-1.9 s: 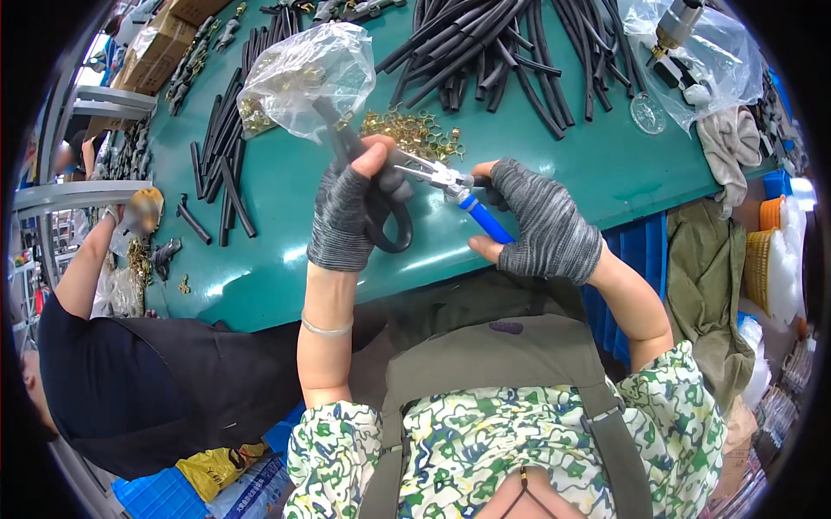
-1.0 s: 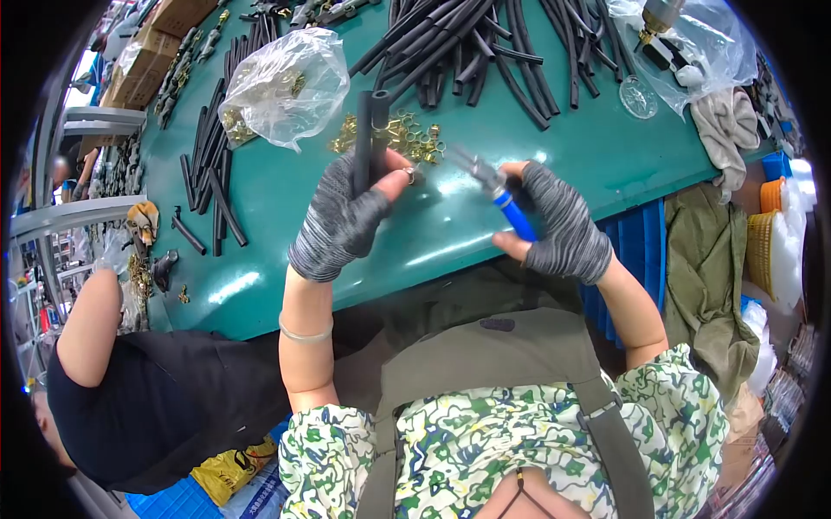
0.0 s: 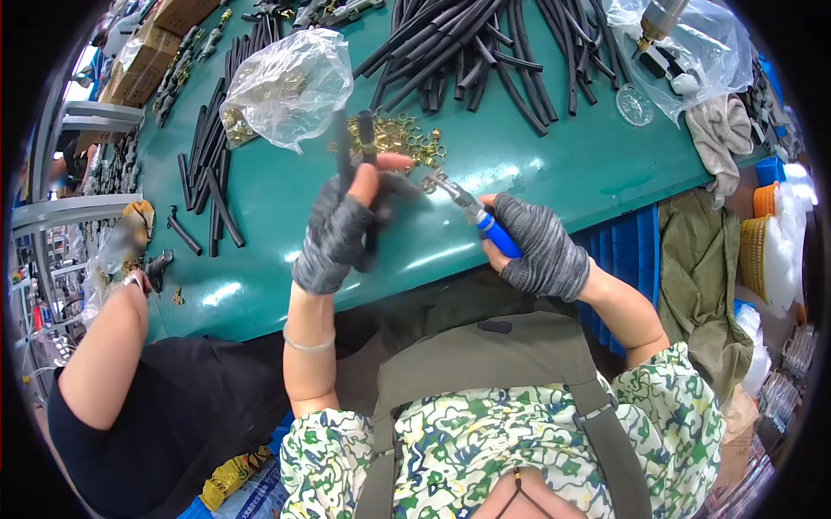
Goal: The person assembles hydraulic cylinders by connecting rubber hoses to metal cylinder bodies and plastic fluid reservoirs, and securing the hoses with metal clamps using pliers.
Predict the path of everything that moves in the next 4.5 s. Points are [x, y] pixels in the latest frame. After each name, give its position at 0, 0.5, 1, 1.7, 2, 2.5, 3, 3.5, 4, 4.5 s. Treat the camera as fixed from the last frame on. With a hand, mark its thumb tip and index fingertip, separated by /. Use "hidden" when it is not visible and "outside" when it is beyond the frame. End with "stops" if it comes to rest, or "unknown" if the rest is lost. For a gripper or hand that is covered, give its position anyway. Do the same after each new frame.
blue and black handled pliers: [473, 208] [514, 207] [515, 220] [496, 234] [491, 232] [483, 156] [520, 184] stops
black rubber hose: [366, 253] [393, 188] [283, 140] [297, 150] [298, 153] [419, 225] [514, 212] [579, 120] [549, 152] [589, 145]
white plastic reservoir with black cap: hidden hidden hidden hidden hidden hidden hidden [670, 104] [675, 106] [696, 119]
brass spring hose clamp: [341, 148] [404, 130] [441, 140] [467, 186] [459, 185] [363, 117] [458, 97] hidden hidden hidden
brass spring hose clamp: [428, 184] [468, 181] [468, 206] [449, 220] [442, 214] [440, 138] [538, 117] [587, 100] [593, 76] [639, 81]
left hand: [386, 177]/[397, 168] [393, 175]/[381, 92] [382, 139]/[455, 95] [402, 177]/[475, 142] [397, 172]/[468, 139] [432, 118]/[454, 137] [546, 98]/[556, 112] [610, 121]/[607, 110] [615, 96]/[609, 98] [657, 102]/[648, 107]
right hand: [490, 244]/[482, 207] [534, 263]/[524, 258] [556, 273]/[543, 268] [543, 282]/[528, 283] [541, 278]/[519, 283] [511, 187]/[510, 137] [637, 55]/[651, 39] [657, 101]/[671, 91] [657, 108]/[675, 98] [700, 108]/[685, 100]

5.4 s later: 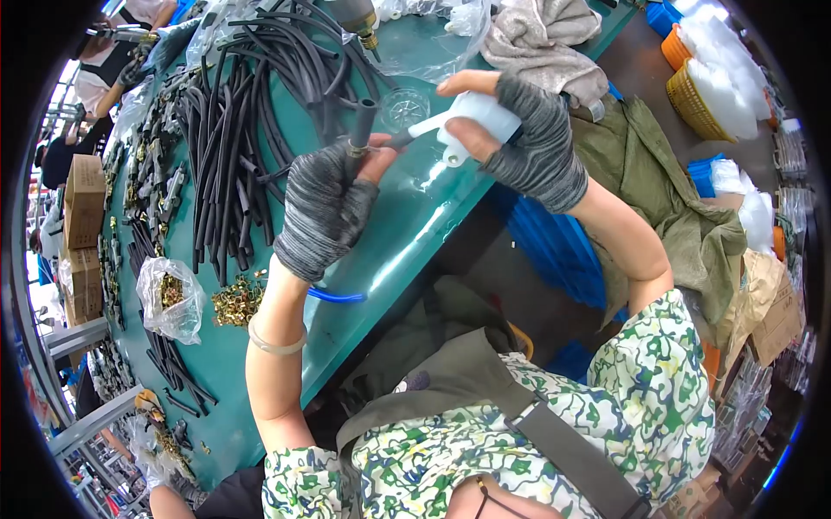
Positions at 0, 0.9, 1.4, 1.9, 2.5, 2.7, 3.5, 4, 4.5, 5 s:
black rubber hose: [360, 132] [396, 182] [179, 282] [186, 294] [202, 319] [221, 245] [262, 225] [283, 204] [280, 197] [284, 176]
white plastic reservoir with black cap: [480, 122] [460, 184] [283, 105] [257, 107] stops
metal hydraulic cylinder with brass clevis: hidden hidden hidden [153, 217] [99, 156] [389, 32] [419, 58] [452, 51] [453, 55] [444, 63]
brass spring hose clamp: [356, 149] [386, 207] [183, 325] hidden hidden hidden hidden hidden hidden hidden
left hand: [386, 160]/[390, 146] [407, 212]/[406, 188] [180, 323]/[187, 273] [173, 319]/[213, 285] [172, 311]/[189, 281] [209, 253]/[245, 239] [364, 144]/[380, 151] [396, 115]/[401, 121] [401, 94]/[406, 99] [394, 95]/[401, 101]
right hand: [449, 125]/[446, 91] [436, 189]/[430, 155] [279, 81]/[291, 64] [177, 219]/[163, 194] [102, 178]/[115, 155] [358, 54]/[375, 20] [401, 86]/[427, 43] [435, 36]/[442, 36] [438, 38]/[447, 36] [427, 45]/[432, 44]

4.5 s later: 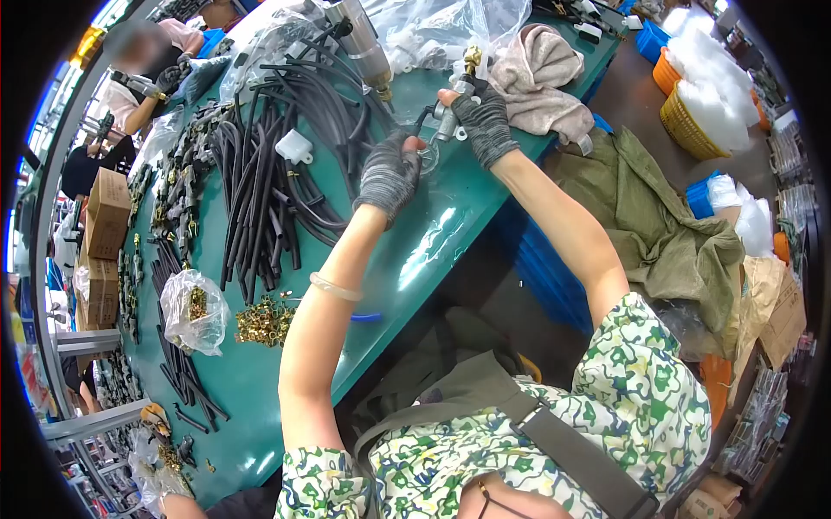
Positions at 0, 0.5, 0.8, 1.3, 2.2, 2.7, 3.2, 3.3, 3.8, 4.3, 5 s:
blue and black handled pliers: [360, 317] [360, 317] [360, 317] [360, 317] [360, 317] [360, 317] [360, 317] [360, 317] [288, 231] [226, 316] [227, 330]
black rubber hose: [312, 223] [318, 204] [320, 208] [317, 209] [317, 261] [295, 263] [282, 269] [272, 271] [279, 348] [296, 350] [298, 380]
white plastic reservoir with black cap: [295, 147] [295, 147] [295, 147] [295, 147] [280, 134] [220, 153] [170, 255] [159, 272] [141, 314] [172, 300] [181, 312]
metal hydraulic cylinder with brass clevis: [454, 106] [447, 115] [446, 118] [434, 128] [225, 270] [225, 269] [213, 307] [204, 314] [205, 351] [215, 355] [220, 371]
brass spring hose clamp: [292, 173] [292, 173] [292, 173] [292, 173] [269, 174] [253, 174] [207, 243] [191, 256] [203, 279] [216, 303] [217, 311]
brass spring hose clamp: hidden hidden hidden hidden hidden hidden [263, 315] [250, 326] hidden hidden hidden
left hand: [414, 141]/[418, 145] [409, 141]/[414, 146] [407, 145]/[408, 148] [399, 149]/[404, 153] [201, 242]/[215, 224] [219, 224]/[206, 212] [174, 261]/[187, 263] [159, 280]/[181, 279] [139, 322]/[158, 295] [166, 311]/[191, 296] [169, 332]/[189, 291]
right hand: [442, 93]/[449, 90] [433, 100]/[438, 98] [429, 105]/[430, 106] [412, 126]/[414, 128] [285, 157]/[286, 134] [224, 164]/[234, 143] [189, 214]/[189, 178] [269, 274]/[257, 212] [316, 270]/[315, 233] [294, 346]/[255, 296] [274, 362]/[273, 346]

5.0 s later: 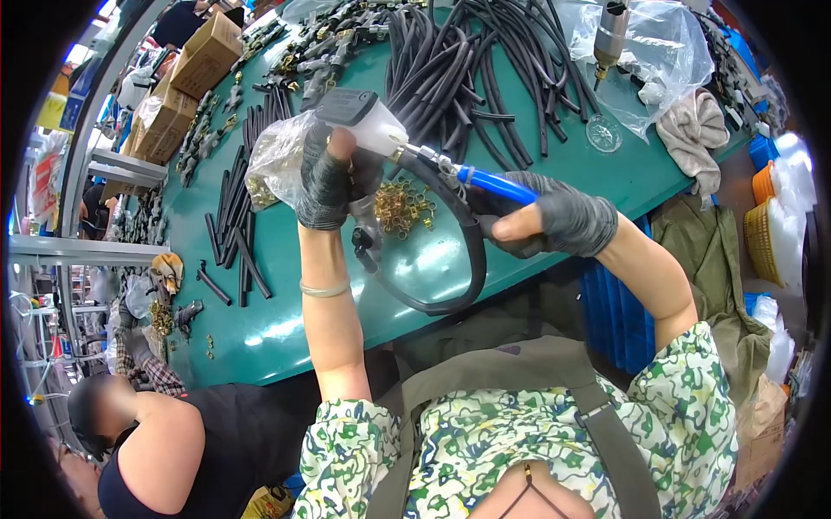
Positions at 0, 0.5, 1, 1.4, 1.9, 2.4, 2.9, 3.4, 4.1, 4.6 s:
blue and black handled pliers: [448, 167] [463, 226] [472, 190] [498, 167] [494, 179] [490, 191] [481, 193] [508, 130] [492, 63] [492, 63]
black rubber hose: [476, 270] [468, 117] [472, 121] [486, 120] [485, 127] [478, 123] [470, 128] [432, 114] [693, 147] hidden
white plastic reservoir with black cap: [366, 123] [297, 88] [313, 108] [332, 107] [328, 118] [324, 111] [321, 115] [260, 132] [634, 74] hidden
metal hydraulic cylinder with brass clevis: [364, 221] [358, 186] [371, 178] [392, 184] [397, 182] [386, 186] [386, 193] [335, 189] [639, 176] hidden
brass spring hose clamp: [399, 152] [333, 92] [343, 106] [365, 107] [359, 117] [357, 111] [355, 114] [288, 121] hidden hidden
brass spring hose clamp: hidden [415, 206] [432, 179] [462, 183] [457, 173] [427, 181] [434, 184] hidden hidden hidden
left hand: [338, 134]/[368, 115] [291, 92]/[302, 115] [309, 110]/[320, 131] [333, 114]/[344, 137] [329, 122]/[343, 140] [322, 116]/[332, 135] [321, 120]/[327, 136] [260, 141]/[270, 153] [643, 85]/[634, 91] [679, 89]/[668, 42]
right hand: [500, 230]/[470, 218] [507, 275]/[494, 212] [516, 220]/[502, 166] [519, 218]/[512, 170] [531, 216]/[519, 162] [520, 220]/[504, 184] [512, 226]/[491, 194] [520, 183]/[518, 129] [686, 215]/[675, 198] [709, 83]/[705, 75]

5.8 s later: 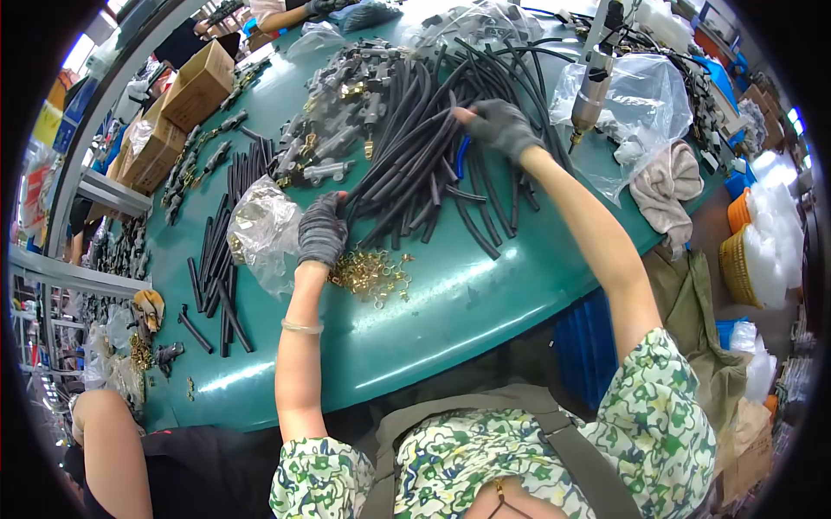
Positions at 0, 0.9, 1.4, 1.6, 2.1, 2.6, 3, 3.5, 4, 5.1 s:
blue and black handled pliers: [465, 138] [465, 138] [465, 138] [465, 138] [500, 102] [469, 239] [481, 221] [446, 269] [454, 268] [460, 328]
black rubber hose: [405, 156] [446, 245] [406, 283] [349, 361] [334, 297] [391, 291] [368, 359] [402, 353] [391, 350] [394, 315]
brass spring hose clamp: hidden hidden hidden hidden hidden hidden [366, 283] [403, 264] [423, 257] [417, 322]
left hand: [333, 219]/[342, 195] [314, 203]/[334, 209] [437, 326]/[438, 263] [328, 290]/[349, 281] [347, 299]/[342, 288] [400, 296]/[394, 283] [357, 277]/[368, 267] [391, 266]/[405, 260] [387, 265]/[400, 261] [403, 324]/[387, 307]
right hand: [456, 119]/[471, 121] [524, 185]/[505, 196] [427, 294]/[420, 272] [457, 206]/[459, 182] [510, 115]/[512, 103] [463, 298]/[487, 238] [482, 276]/[485, 225] [482, 300]/[463, 256] [476, 301]/[462, 264] [484, 364]/[469, 355]

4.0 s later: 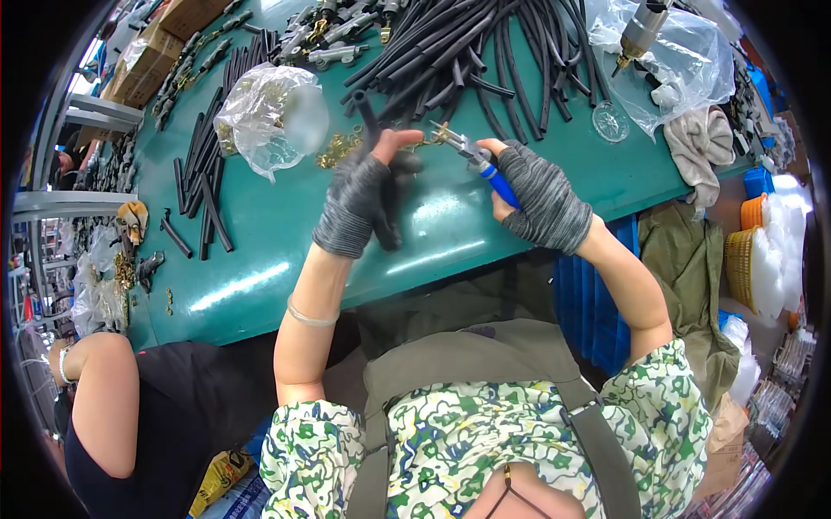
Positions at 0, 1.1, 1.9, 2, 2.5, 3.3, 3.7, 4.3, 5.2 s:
blue and black handled pliers: [474, 154] [478, 219] [561, 138] [560, 138] [533, 154] [508, 176] [516, 170] [542, 192] [533, 212]
black rubber hose: [388, 241] [398, 190] [430, 168] [431, 169] [383, 236] [443, 251] [455, 250] [490, 124] [439, 108]
brass spring hose clamp: [439, 135] [427, 201] [452, 169] [452, 169] [400, 90] [439, 104] [460, 103] [525, 138] hidden
brass spring hose clamp: hidden hidden hidden hidden [420, 139] [470, 145] [489, 144] [503, 169] hidden
left hand: [396, 134]/[411, 136] [408, 202]/[391, 179] [419, 172]/[417, 150] [416, 171]/[417, 150] [403, 137]/[408, 130] [450, 144]/[466, 135] [469, 142]/[482, 140] [464, 133]/[526, 83] [510, 180]/[583, 171]
right hand: [496, 195]/[485, 148] [507, 264]/[486, 253] [536, 185]/[533, 147] [535, 186]/[535, 147] [513, 203]/[533, 150] [516, 228]/[533, 172] [522, 217]/[533, 167] [564, 248]/[545, 240] [556, 262]/[546, 256]

